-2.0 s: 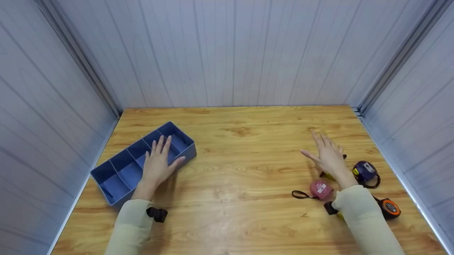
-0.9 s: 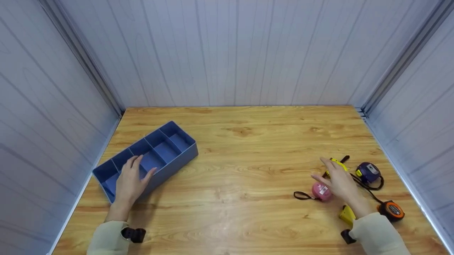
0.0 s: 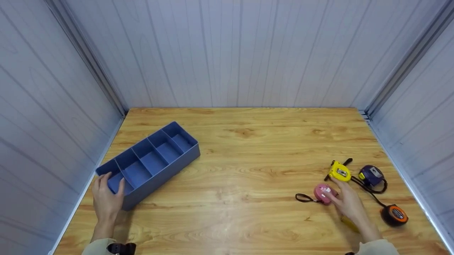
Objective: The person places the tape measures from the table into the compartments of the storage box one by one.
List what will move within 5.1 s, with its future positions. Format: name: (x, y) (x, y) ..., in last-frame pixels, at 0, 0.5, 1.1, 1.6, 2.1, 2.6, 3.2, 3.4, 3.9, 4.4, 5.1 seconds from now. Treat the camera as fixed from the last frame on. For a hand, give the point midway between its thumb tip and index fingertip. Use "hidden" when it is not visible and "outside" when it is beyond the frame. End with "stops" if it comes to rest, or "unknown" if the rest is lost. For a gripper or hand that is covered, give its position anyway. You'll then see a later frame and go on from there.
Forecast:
blue five-compartment storage box: (148, 164) (148, 164) (148, 164) (148, 163) (148, 163) (150, 163) (157, 162) (159, 161) (164, 160) (171, 158) (182, 154)
left hand: (114, 175) (106, 180) (103, 185) (107, 187) (106, 188) (108, 187) (113, 184) (114, 183) (119, 181) (126, 178) (138, 170)

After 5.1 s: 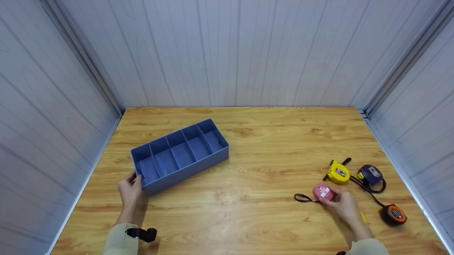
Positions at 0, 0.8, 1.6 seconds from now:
blue five-compartment storage box: (180, 154) (192, 152) (204, 151)
left hand: (135, 171) (147, 164) (158, 160)

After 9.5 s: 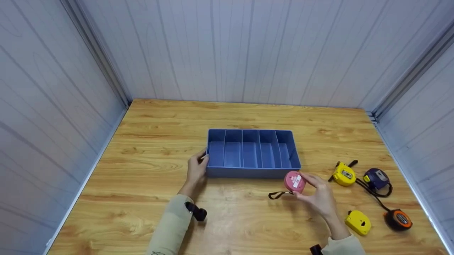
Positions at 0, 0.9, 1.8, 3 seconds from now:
pink round tape measure: (294, 181) (277, 173) (259, 165) (238, 147)
right hand: (295, 182) (277, 174) (259, 165) (237, 147)

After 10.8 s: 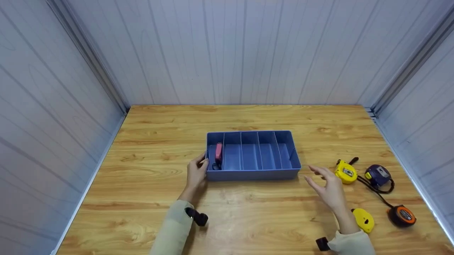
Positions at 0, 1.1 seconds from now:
right hand: (305, 171) (338, 188)

